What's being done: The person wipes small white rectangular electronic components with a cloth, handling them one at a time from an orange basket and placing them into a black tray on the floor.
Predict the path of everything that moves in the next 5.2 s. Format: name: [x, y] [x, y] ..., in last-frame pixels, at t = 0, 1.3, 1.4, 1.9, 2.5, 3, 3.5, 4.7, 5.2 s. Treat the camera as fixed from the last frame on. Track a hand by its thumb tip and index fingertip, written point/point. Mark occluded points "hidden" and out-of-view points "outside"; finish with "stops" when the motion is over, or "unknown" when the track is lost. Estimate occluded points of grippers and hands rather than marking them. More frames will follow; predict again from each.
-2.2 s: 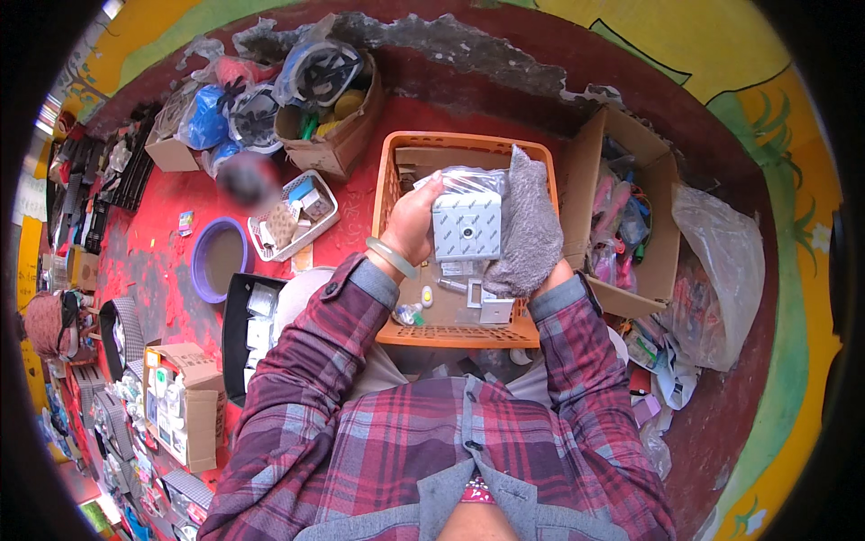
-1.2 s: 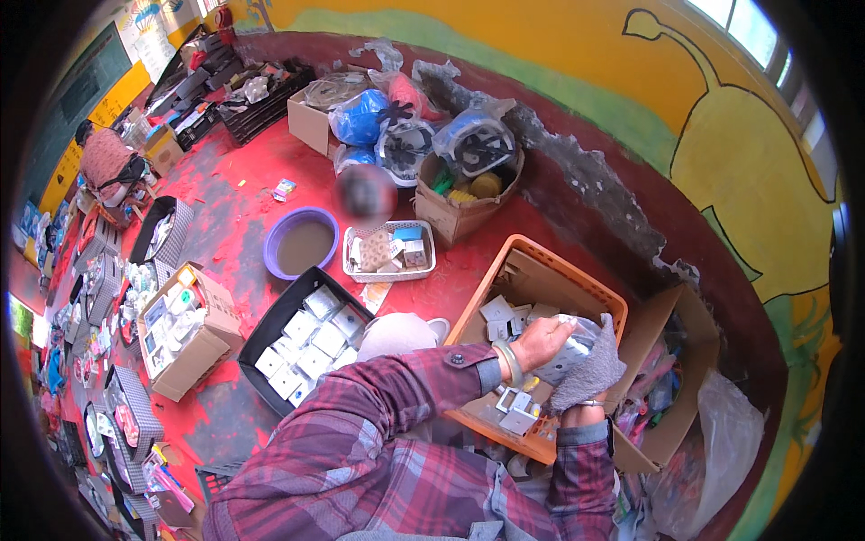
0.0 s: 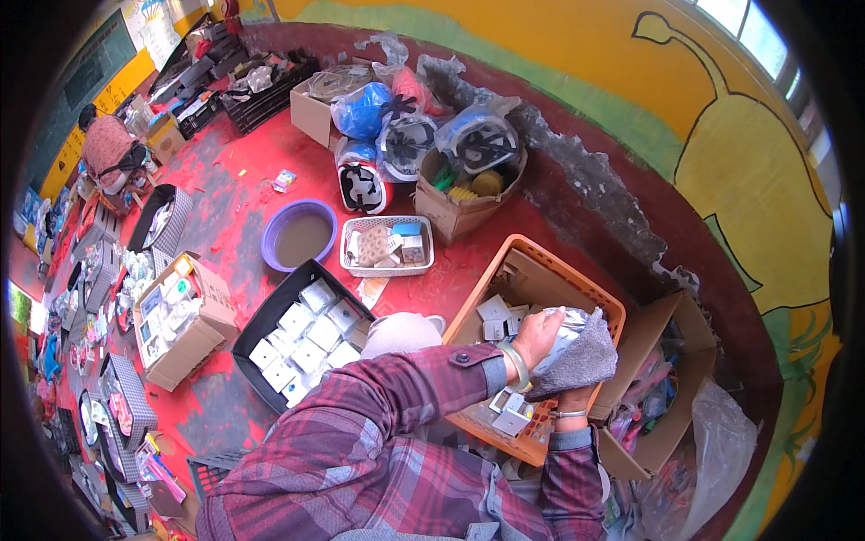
white square component in clear plastic bag: [562, 338] [561, 342] [569, 334] [565, 355] [565, 381] [560, 402] [570, 376] [547, 353] [545, 349]
grey cloth: [584, 361] [587, 363] [595, 365] [566, 398] [542, 419] [522, 420] [522, 415] [571, 371] [580, 371]
left hand: [560, 313]/[568, 320] [558, 307]/[569, 314] [557, 297]/[571, 306] [564, 307]/[571, 302] [579, 338]/[588, 323] [586, 368]/[601, 354] [573, 330]/[588, 319] [567, 318]/[576, 329] [551, 302]/[564, 320]
right hand: [567, 339]/[593, 317] [578, 343]/[594, 324] [600, 331]/[602, 314] [587, 351]/[576, 338] [578, 356]/[567, 344] [572, 356]/[560, 346] [563, 352]/[551, 341] [571, 342]/[571, 324] [609, 346]/[593, 334]

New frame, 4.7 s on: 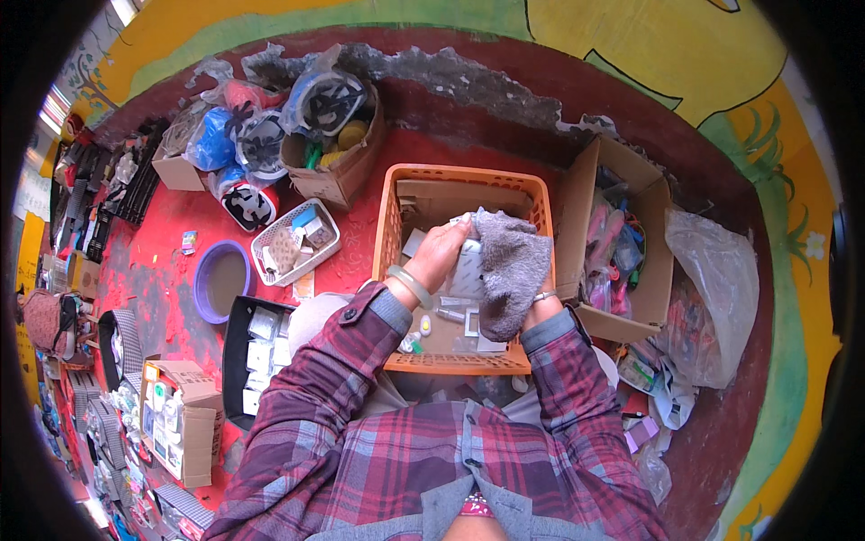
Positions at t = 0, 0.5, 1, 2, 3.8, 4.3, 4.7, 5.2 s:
white square component in clear plastic bag: [468, 264] [467, 260] [460, 263] [450, 237] [460, 214] [467, 235] [484, 248] [475, 264]
grey cloth: [510, 268] [519, 263] [481, 270] [462, 222] [482, 217] [489, 223] [551, 237] [526, 261]
left hand: [467, 220]/[486, 225] [447, 212]/[471, 222] [443, 216]/[466, 223] [435, 216]/[459, 212] [440, 203]/[471, 204] [468, 228]/[494, 218] [471, 232]/[491, 218] [474, 238]/[492, 237]
right hand: [493, 239]/[484, 222] [536, 224]/[512, 220] [483, 234]/[493, 215] [468, 276]/[459, 232] [462, 270]/[467, 227] [475, 245]/[486, 213] [597, 212]/[565, 197] [547, 226]/[521, 207]

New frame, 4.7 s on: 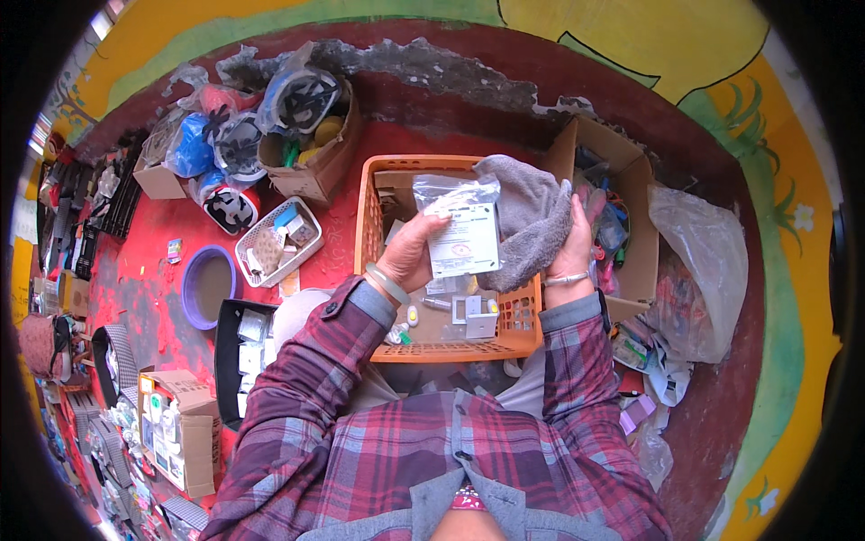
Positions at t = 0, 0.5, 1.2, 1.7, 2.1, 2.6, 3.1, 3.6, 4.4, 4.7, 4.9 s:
white square component in clear plastic bag: [461, 233] [453, 249] [462, 257] [452, 276] [446, 290] [457, 278] [446, 268] [431, 231] [459, 249] [435, 221] [438, 213]
grey cloth: [530, 219] [504, 243] [538, 231] [468, 253] [465, 247] [482, 259] [541, 228] [497, 248] [505, 238] [546, 203] [452, 213]
left hand: [447, 218]/[467, 203] [450, 224]/[468, 221] [459, 265]/[474, 237] [465, 284]/[476, 271] [458, 279]/[469, 266] [460, 293]/[465, 274] [434, 286]/[452, 264] [425, 244]/[441, 216] [450, 265]/[465, 248] [413, 204]/[438, 210] [422, 198]/[452, 206]
right hand: [575, 192]/[541, 178] [523, 206]/[496, 190] [564, 199]/[555, 188] [457, 244]/[460, 198] [446, 251]/[465, 238] [478, 234]/[488, 226] [556, 199]/[566, 193] [543, 199]/[498, 183] [520, 209]/[529, 193] [571, 184]/[567, 162] [443, 236]/[456, 187]

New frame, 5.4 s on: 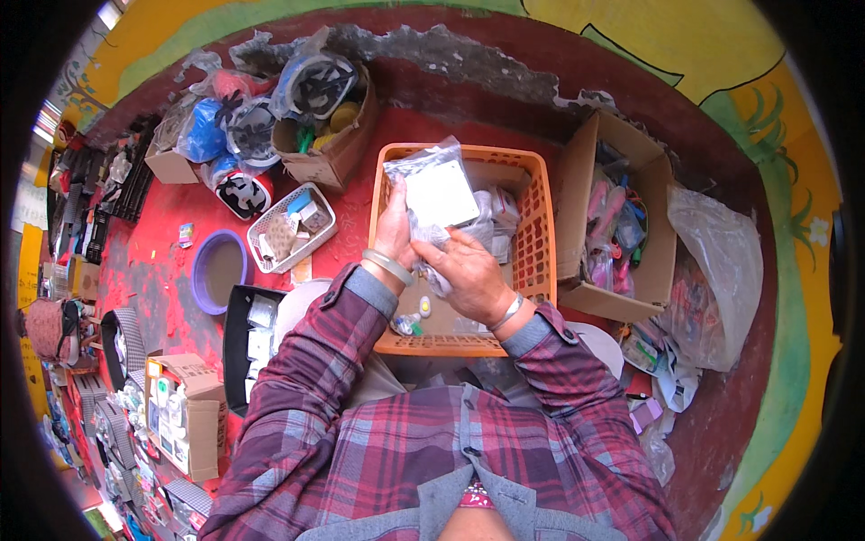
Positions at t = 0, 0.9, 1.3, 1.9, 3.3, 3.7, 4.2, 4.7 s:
white square component in clear plastic bag: [437, 192] [434, 195] [414, 178] [429, 184] [474, 188] [471, 200] [444, 208] [429, 188]
grey cloth: [443, 250] [474, 205] [478, 269] [519, 216] [438, 223] [434, 221] [480, 218] [508, 230]
left hand: [397, 173]/[433, 171] [424, 185]/[441, 178] [392, 171]/[406, 161] [409, 175]/[425, 164] [440, 196]/[466, 195] [437, 192]/[467, 196] [442, 202]/[447, 198] [414, 182]/[427, 172]
right hand: [435, 272]/[419, 239] [458, 234]/[457, 192] [496, 218]/[482, 201] [553, 192]/[526, 184] [475, 229]/[476, 219] [484, 222]/[484, 219] [521, 211]/[522, 211] [552, 194]/[551, 197]

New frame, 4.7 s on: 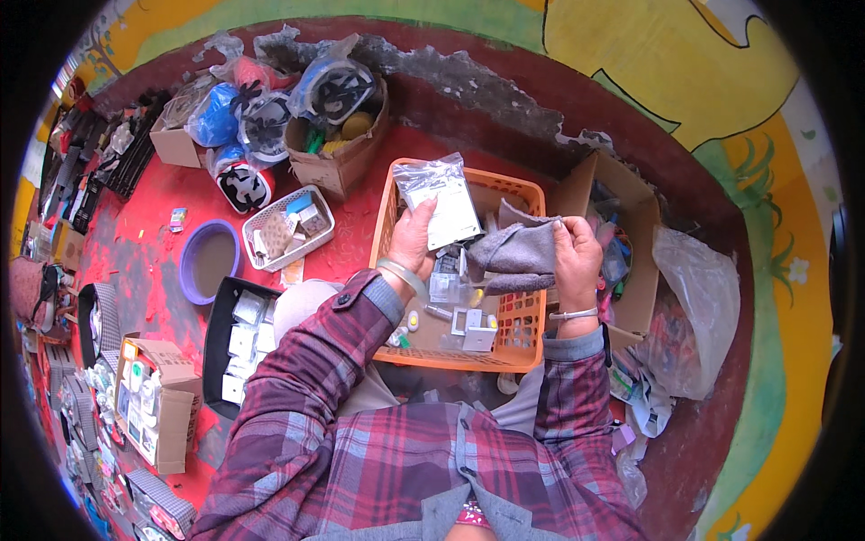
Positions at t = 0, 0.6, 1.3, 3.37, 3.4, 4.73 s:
white square component in clear plastic bag: [443, 206] [443, 203] [480, 244] [492, 249] [496, 251] [442, 333]
grey cloth: [514, 252] [524, 270] [534, 266] [515, 276] [520, 278] [490, 342]
left hand: [431, 198]/[442, 190] [427, 193]/[445, 186] [467, 227]/[489, 226] [480, 266]/[480, 243] [475, 269]/[471, 245] [458, 369]/[470, 326]
right hand: [558, 222]/[555, 225] [549, 230]/[546, 226] [553, 229]/[548, 221] [509, 261]/[525, 238] [514, 263]/[532, 240] [468, 372]/[465, 333]

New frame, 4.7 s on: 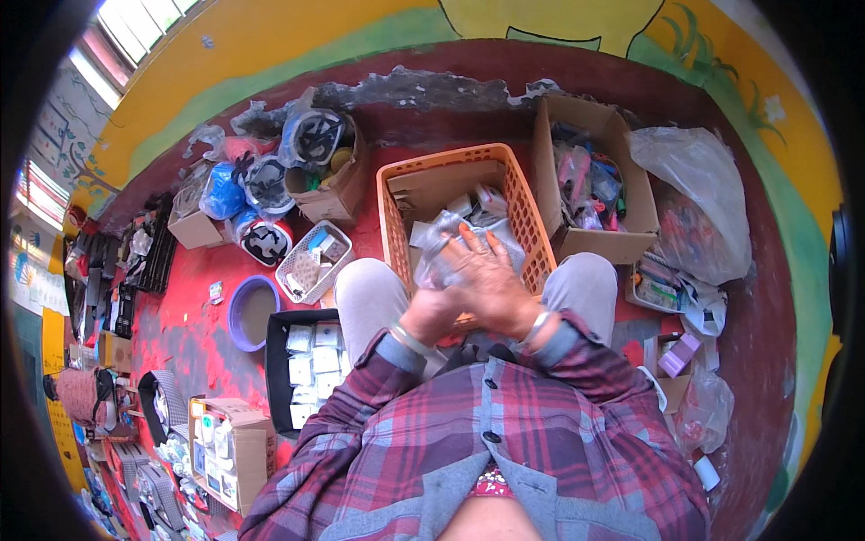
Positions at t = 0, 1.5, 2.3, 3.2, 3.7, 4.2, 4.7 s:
white square component in clear plastic bag: [441, 260] [463, 316] [480, 299] [461, 289] [464, 281] [459, 266] [459, 267]
grey cloth: [476, 246] [455, 267] [482, 249] [493, 239] [470, 256] [469, 247] [505, 263]
left hand: [464, 284]/[463, 249] [464, 287]/[471, 284] [479, 281]/[492, 279] [451, 265]/[458, 264] [457, 264]/[458, 260] [446, 248]/[448, 245] [425, 232]/[441, 230]
right hand: [467, 276]/[453, 247] [442, 288]/[467, 268] [471, 247]/[505, 251] [505, 221]/[483, 218] [471, 270]/[468, 259] [477, 258]/[471, 242] [491, 251]/[488, 248]

